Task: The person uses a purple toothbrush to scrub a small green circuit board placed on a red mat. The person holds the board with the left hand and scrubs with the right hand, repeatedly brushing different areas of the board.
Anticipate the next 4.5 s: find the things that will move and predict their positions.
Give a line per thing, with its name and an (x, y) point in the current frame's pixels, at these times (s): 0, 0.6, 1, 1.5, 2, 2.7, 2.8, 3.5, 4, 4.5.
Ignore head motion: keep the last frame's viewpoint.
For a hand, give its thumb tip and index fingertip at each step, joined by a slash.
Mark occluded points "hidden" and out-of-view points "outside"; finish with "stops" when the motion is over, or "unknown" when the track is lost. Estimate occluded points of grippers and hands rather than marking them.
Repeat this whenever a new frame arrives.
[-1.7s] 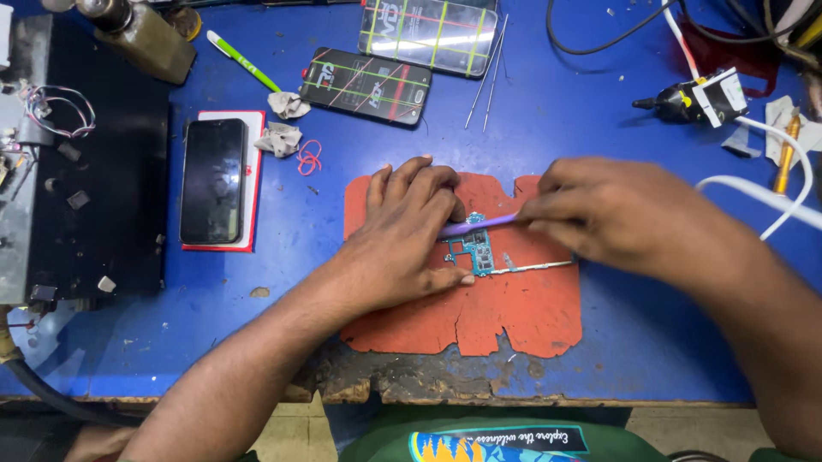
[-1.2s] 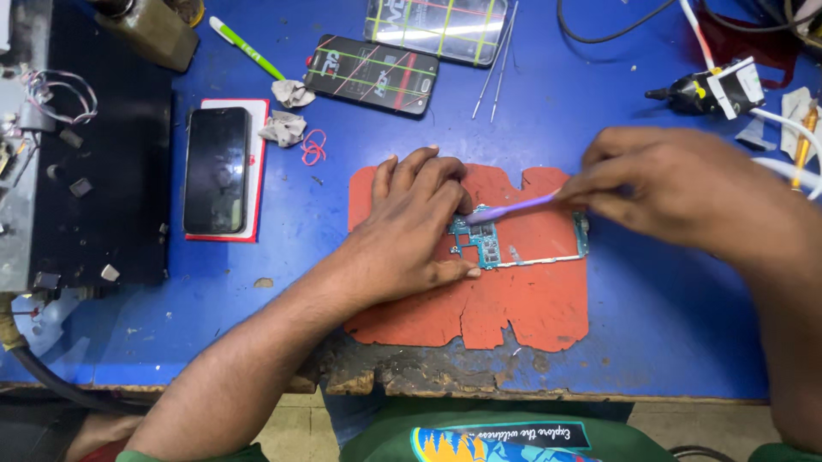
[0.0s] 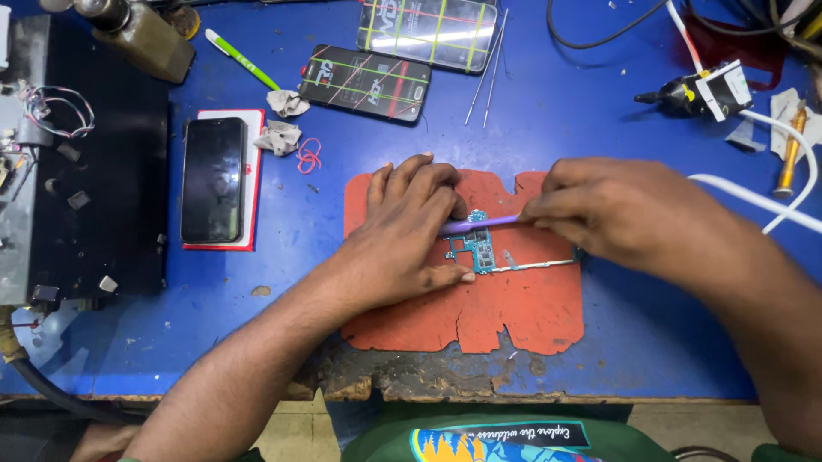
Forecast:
purple toothbrush: (509, 219) (510, 220) (515, 226) (548, 226) (522, 243) (531, 251) (548, 245) (529, 260) (539, 250) (515, 245)
right hand: (554, 230)/(532, 210) (566, 227)/(544, 211) (578, 237)/(555, 224) (583, 250)/(562, 235) (585, 263)/(567, 247) (580, 268)/(553, 253) (578, 268)/(561, 251) (583, 280)/(566, 266) (580, 273)/(566, 255) (567, 261)/(556, 244)

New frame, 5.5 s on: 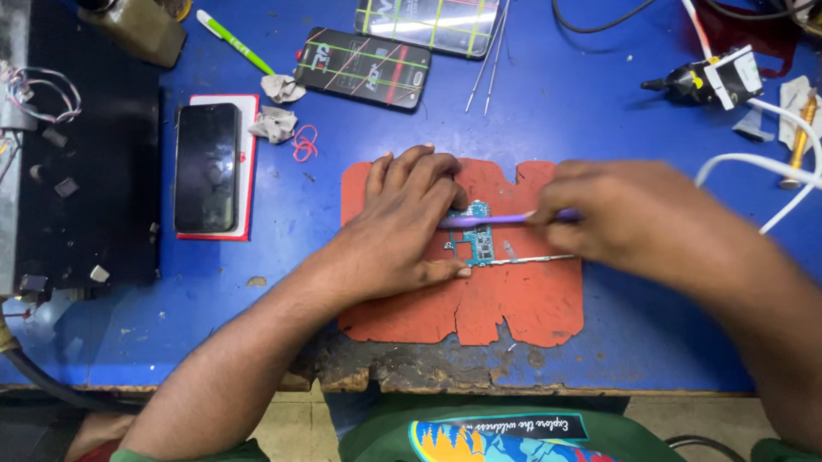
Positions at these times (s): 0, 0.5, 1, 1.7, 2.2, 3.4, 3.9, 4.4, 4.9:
purple toothbrush: (511, 218) (530, 210) (520, 212) (518, 209) (528, 212) (523, 212) (525, 216) (544, 225) (519, 232)
right hand: (548, 232)/(534, 210) (558, 231)/(550, 211) (553, 233)/(543, 214) (547, 232)/(545, 209) (544, 237)/(552, 216) (555, 234)/(556, 214) (574, 235)/(560, 214) (584, 246)/(572, 230) (584, 251)/(568, 240)

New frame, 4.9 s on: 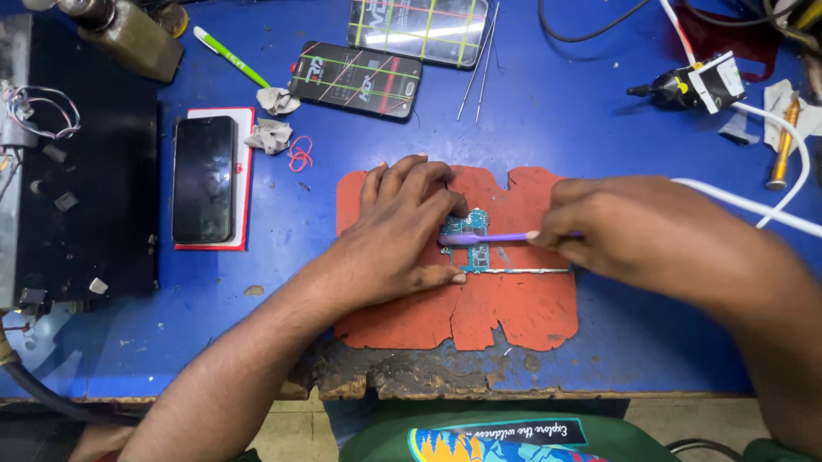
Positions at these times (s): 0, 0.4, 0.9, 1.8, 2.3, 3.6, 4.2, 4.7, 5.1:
purple toothbrush: (514, 237) (536, 243) (527, 244) (516, 206) (502, 219) (485, 241) (505, 219) (507, 207) (527, 182)
right hand: (577, 255)/(562, 244) (583, 263)/(561, 249) (568, 262)/(541, 249) (527, 189)/(543, 164) (508, 195)/(508, 185) (500, 206)/(516, 190) (517, 197)/(517, 190) (523, 188)/(537, 176) (531, 173)/(540, 154)

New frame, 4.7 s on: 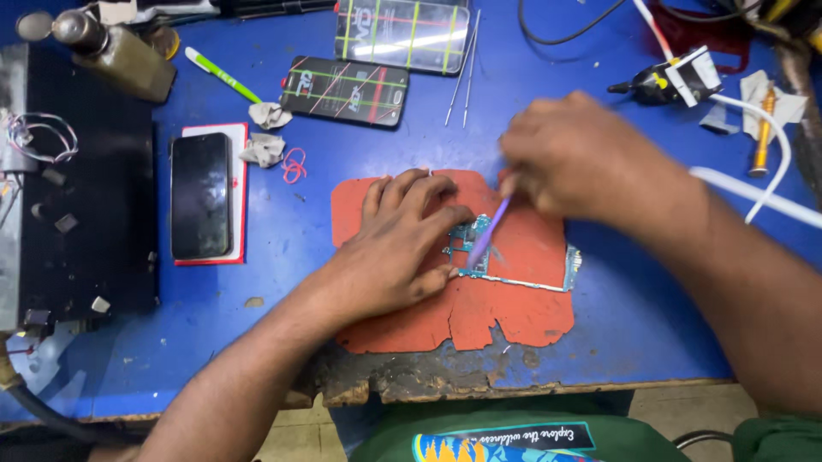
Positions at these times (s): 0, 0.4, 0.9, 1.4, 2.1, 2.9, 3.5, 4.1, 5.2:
purple toothbrush: (501, 209) (519, 185) (516, 223) (542, 197) (511, 203) (502, 215) (513, 214) (507, 219) (533, 208)
left hand: (447, 278)/(466, 212) (447, 282)/(462, 212) (458, 288)/(451, 221) (462, 293)/(450, 220) (461, 293)/(455, 212) (461, 294)/(458, 215) (459, 294)/(453, 221) stops
right hand: (515, 190)/(529, 178) (523, 175)/(530, 156) (531, 212)/(555, 177) (561, 188)/(589, 162) (514, 203)/(546, 179) (509, 217)/(533, 188) (523, 216)/(547, 191) (521, 218)/(545, 190) (545, 213)/(579, 187)

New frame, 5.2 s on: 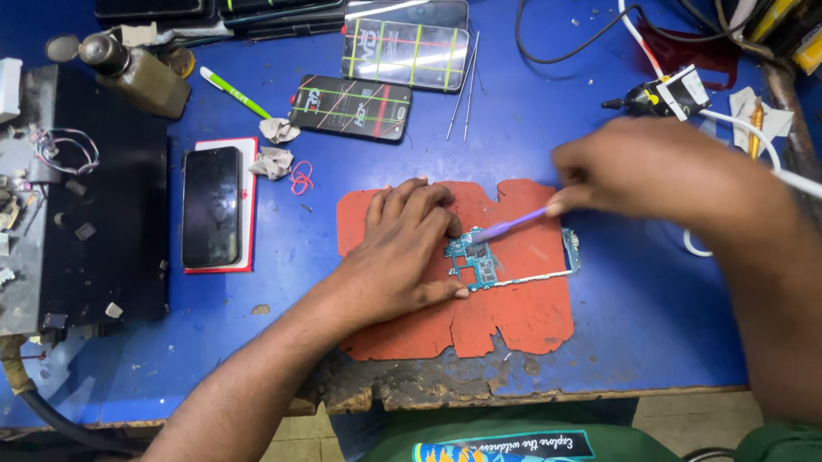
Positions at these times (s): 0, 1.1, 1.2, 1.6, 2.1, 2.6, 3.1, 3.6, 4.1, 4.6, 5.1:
purple toothbrush: (532, 216) (526, 236) (509, 247) (518, 241) (521, 238) (433, 207) (192, 112) (156, 90) stops
left hand: (461, 298)/(451, 228) (461, 298)/(449, 228) (462, 298)/(450, 228) (460, 296)/(448, 228) (460, 298)/(450, 230) (461, 240)/(462, 175) (171, 92)/(217, 110) (154, 72)/(174, 78) (144, 67)/(179, 83) (140, 66)/(174, 83) (143, 66)/(164, 83)
right hand: (543, 220)/(576, 196) (542, 237)/(563, 208) (528, 241)/(547, 210) (541, 234)/(559, 209) (526, 239)/(549, 214) (495, 206)/(495, 187) (481, 202)/(490, 179) (478, 218)/(483, 209) stops

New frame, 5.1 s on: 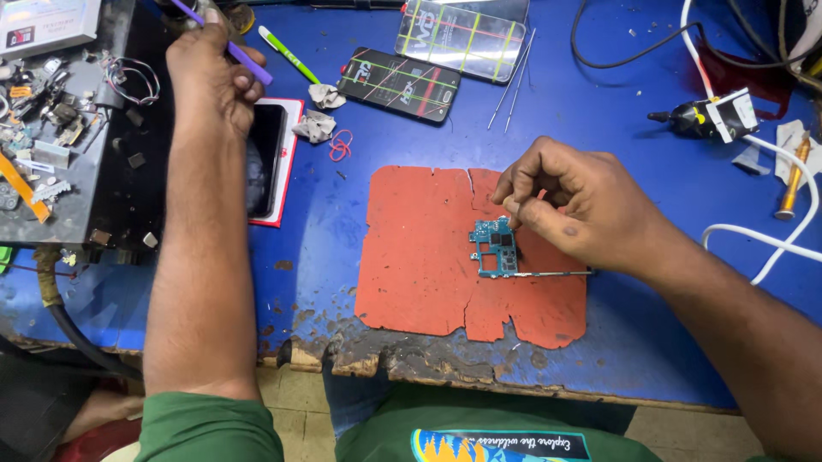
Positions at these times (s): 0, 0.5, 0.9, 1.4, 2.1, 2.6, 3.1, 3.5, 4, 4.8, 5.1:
purple toothbrush: (218, 37) (226, 35) (425, 117) (508, 171) (593, 187) (562, 210) (557, 196) (561, 187) stops
small green circuit board: (500, 248) (500, 248) (500, 248) (500, 248) (514, 242) (514, 241) (516, 236) (515, 241) stops
left hand: (208, 6)/(225, 27) (208, 14)/(239, 16) (407, 107)/(440, 113) (505, 205)/(520, 175) (486, 274)/(494, 203) (481, 266)/(509, 204) (480, 263)/(511, 198) (481, 268)/(508, 203) (482, 270)/(505, 208) stops
right hand: (522, 203)/(525, 197) (520, 206)/(525, 202) (526, 172)/(529, 159) (544, 198)/(538, 157) (623, 201)/(612, 187) (581, 207)/(584, 185) (567, 190)/(564, 174) (573, 180)/(566, 166) (584, 184)/(568, 173) (582, 187)/(568, 176) (584, 180)/(570, 169)

